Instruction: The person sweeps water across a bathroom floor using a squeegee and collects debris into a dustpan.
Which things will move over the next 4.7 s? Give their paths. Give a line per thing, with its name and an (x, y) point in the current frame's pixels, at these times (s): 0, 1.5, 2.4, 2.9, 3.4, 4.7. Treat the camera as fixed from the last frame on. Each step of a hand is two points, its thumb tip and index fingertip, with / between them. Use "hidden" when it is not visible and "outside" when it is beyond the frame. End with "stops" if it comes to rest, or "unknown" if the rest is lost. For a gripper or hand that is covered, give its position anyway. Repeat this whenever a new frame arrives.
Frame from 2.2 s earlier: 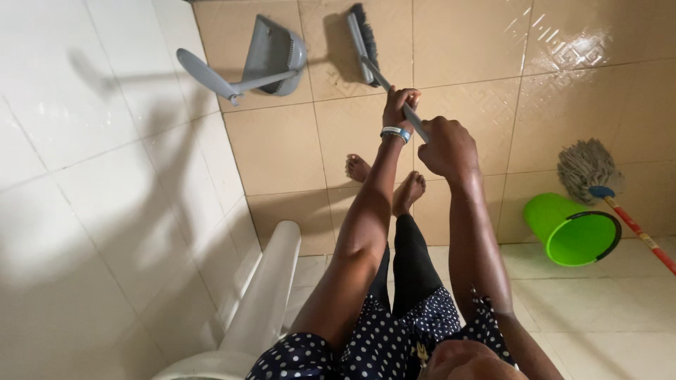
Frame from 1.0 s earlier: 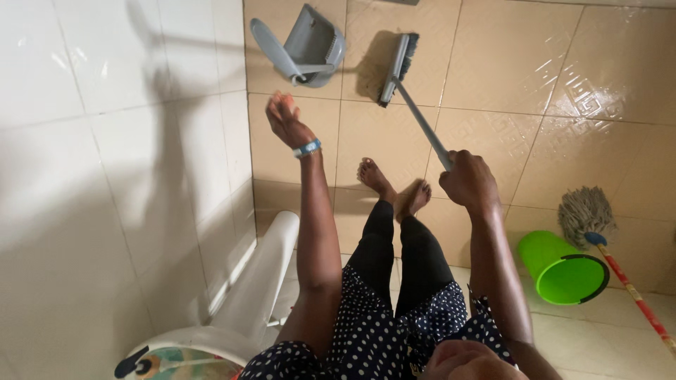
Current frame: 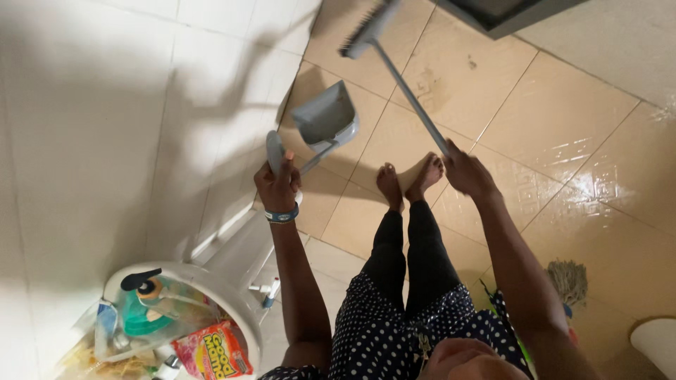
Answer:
gray long-handled broom: (370, 28) (362, 24) (332, 72) (406, 74) (329, 93) (386, 110)
gray long-handled dustpan: (325, 117) (348, 135) (343, 158) (356, 137) (353, 156) (369, 159)
left hand: (289, 154)/(291, 167) (324, 179)/(326, 196) (326, 201)/(324, 215) (323, 229)/(314, 231) (328, 266)/(321, 264) (337, 263)/(331, 257)
right hand: (446, 159)/(446, 140) (402, 149)/(408, 132) (392, 184)/(397, 163) (458, 217)/(460, 197) (426, 191)/(420, 170) (496, 199)/(490, 183)

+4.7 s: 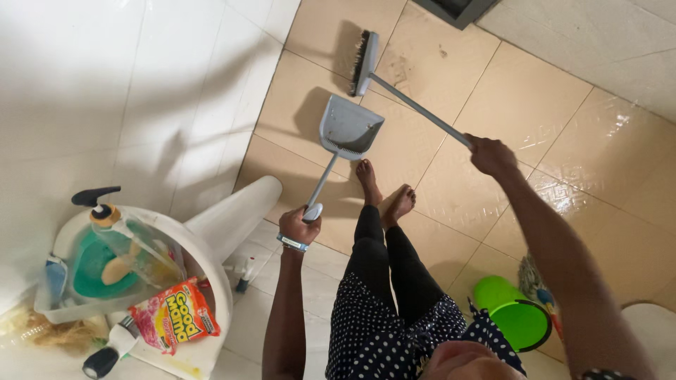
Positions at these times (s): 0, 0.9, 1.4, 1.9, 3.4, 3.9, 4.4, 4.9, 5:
gray long-handled broom: (365, 63) (423, 49) (461, 41) (374, 117) (422, 74) (344, 172) (355, 87) (322, 187) (330, 176)
gray long-handled dustpan: (351, 127) (378, 114) (374, 121) (368, 124) (354, 151) (344, 160) (321, 177) (316, 180) (315, 188)
left hand: (317, 213)/(311, 208) (348, 178)/(342, 174) (355, 171)/(350, 167) (364, 165)/(360, 154) (339, 196)/(335, 193) (332, 208)/(330, 203) (317, 227)/(312, 223) (323, 227)/(316, 226) (320, 232)/(314, 230)
right hand: (474, 148)/(468, 136) (458, 171)/(459, 162) (467, 168)/(477, 147) (426, 230)/(424, 209) (443, 179)/(444, 175) (414, 252)/(415, 252) (398, 181)/(399, 177) (401, 272)/(404, 253) (403, 268)/(408, 253)

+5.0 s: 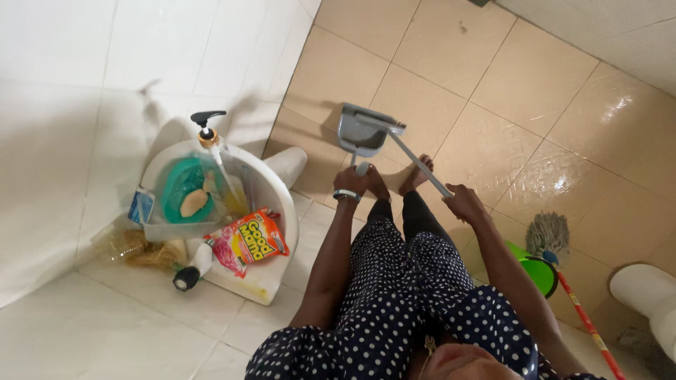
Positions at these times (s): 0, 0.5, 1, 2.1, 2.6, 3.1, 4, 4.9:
gray long-handled broom: (378, 120) (382, 124) (376, 74) (397, 118) (379, 149) (457, 85) (414, 115) (438, 107)
gray long-handled dustpan: (362, 133) (358, 141) (351, 147) (349, 154) (357, 145) (379, 96) (369, 84) (374, 91)
left hand: (367, 171)/(360, 171) (358, 182)/(354, 181) (349, 200)/(345, 194) (342, 199)/(339, 195) (342, 194)/(340, 193) (344, 174)/(339, 173) (334, 173)/(329, 171) (334, 178)/(328, 178)
right hand: (444, 197)/(446, 186) (436, 198)/(433, 196) (426, 153)/(424, 148) (432, 200)/(430, 192) (444, 227)/(442, 210) (472, 213)/(474, 203) (447, 212)/(446, 217) (476, 192)/(482, 195)

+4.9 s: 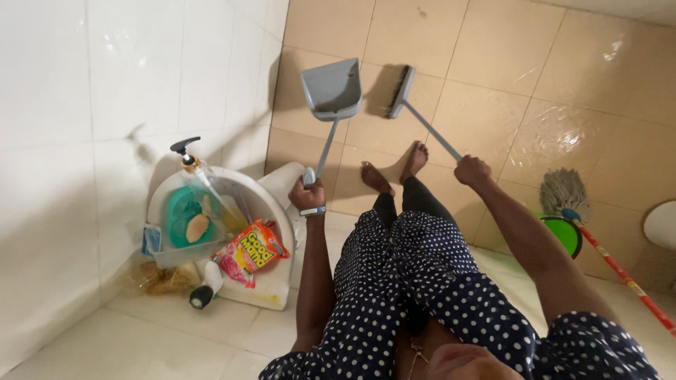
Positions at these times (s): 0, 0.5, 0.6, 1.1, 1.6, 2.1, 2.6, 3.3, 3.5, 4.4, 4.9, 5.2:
gray long-handled broom: (401, 92) (373, 102) (393, 93) (366, 108) (415, 85) (383, 82) (375, 81) (369, 86) (339, 107) (345, 116) (368, 92) (352, 120)
gray long-handled dustpan: (333, 90) (337, 89) (339, 91) (345, 98) (348, 94) (348, 87) (344, 81) (339, 72) (334, 53) (339, 34) (344, 42) (345, 38)
left hand: (314, 178)/(309, 179) (312, 174)/(307, 176) (312, 178)/(307, 179) (319, 182)/(314, 182) (322, 180)/(315, 183) (328, 160)/(324, 163) (332, 138)/(327, 142) (321, 138)/(319, 148) (317, 130)/(315, 142) (324, 117)/(321, 129) (334, 117)/(331, 127) (333, 115)/(330, 124)
right hand: (456, 163)/(465, 165) (446, 162)/(452, 160) (460, 158)/(465, 157) (445, 167)/(452, 168) (465, 160)/(471, 164) (450, 152)/(455, 154) (434, 164)/(441, 166) (437, 156)/(437, 151) (414, 171)/(411, 143) (423, 176)/(418, 146) (436, 151)/(435, 145) (428, 158)/(426, 147)

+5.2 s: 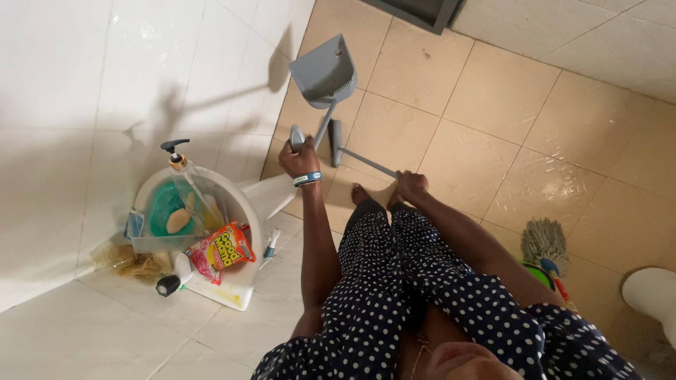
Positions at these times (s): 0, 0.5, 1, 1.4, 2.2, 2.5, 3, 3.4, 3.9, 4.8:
gray long-handled broom: (336, 142) (365, 119) (385, 121) (351, 129) (372, 124) (394, 120) (340, 131) (357, 114) (332, 96) (315, 86)
gray long-handled dustpan: (324, 72) (321, 82) (328, 80) (332, 84) (334, 94) (334, 102) (312, 108) (298, 123) (294, 123) (281, 100)
left hand: (307, 137)/(304, 143) (310, 140)/(306, 148) (310, 144)/(307, 152) (317, 146)/(313, 152) (318, 154)/(314, 160) (311, 161)/(307, 168) (294, 172)/(291, 180) (283, 177)/(278, 183) (280, 174)/(276, 179) (264, 150)/(260, 154)
right hand: (401, 186)/(401, 176) (413, 178)/(418, 174) (423, 177)/(428, 174) (415, 177)/(416, 170) (438, 183)/(439, 178) (446, 175)/(447, 175) (398, 169)/(397, 164) (423, 164)/(417, 156) (396, 157)/(392, 147) (382, 129)/(380, 121)

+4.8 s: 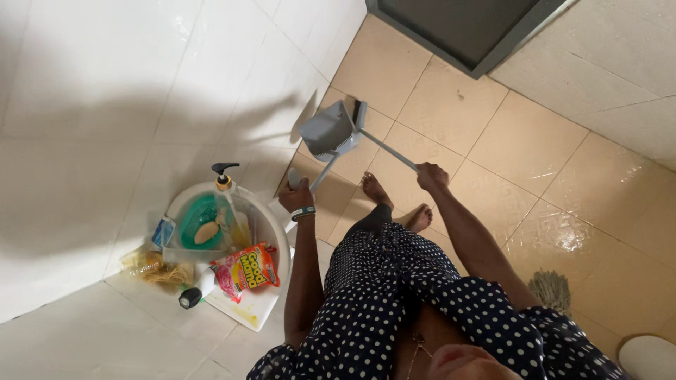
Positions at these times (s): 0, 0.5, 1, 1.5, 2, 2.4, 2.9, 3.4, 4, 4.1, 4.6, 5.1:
gray long-handled broom: (359, 119) (363, 109) (374, 113) (351, 122) (330, 138) (355, 105) (336, 56) (349, 65) (379, 60) (382, 58) (389, 62) (372, 26)
gray long-handled dustpan: (328, 132) (322, 130) (316, 120) (315, 110) (328, 93) (326, 88) (320, 112) (327, 111) (333, 105) (333, 103) (338, 103) (353, 99)
left hand: (304, 177)/(298, 180) (307, 171)/(301, 173) (303, 163)/(300, 168) (303, 156)/(300, 161) (315, 132)/(311, 137) (305, 136)/(303, 144) (312, 155)/(306, 157) (326, 159)/(321, 162) (331, 146)/(326, 151) (331, 145)/(326, 151) (321, 137)/(322, 153) (330, 133)/(327, 146)
right hand: (418, 172)/(416, 163) (408, 176)/(408, 167) (410, 172)/(412, 169) (409, 177)/(409, 173) (396, 170)/(393, 167) (418, 148)/(417, 146) (373, 117)/(378, 114) (362, 106)/(366, 105) (397, 125)/(404, 122) (394, 123)/(400, 121) (413, 136)/(418, 129) (406, 111)/(409, 104)

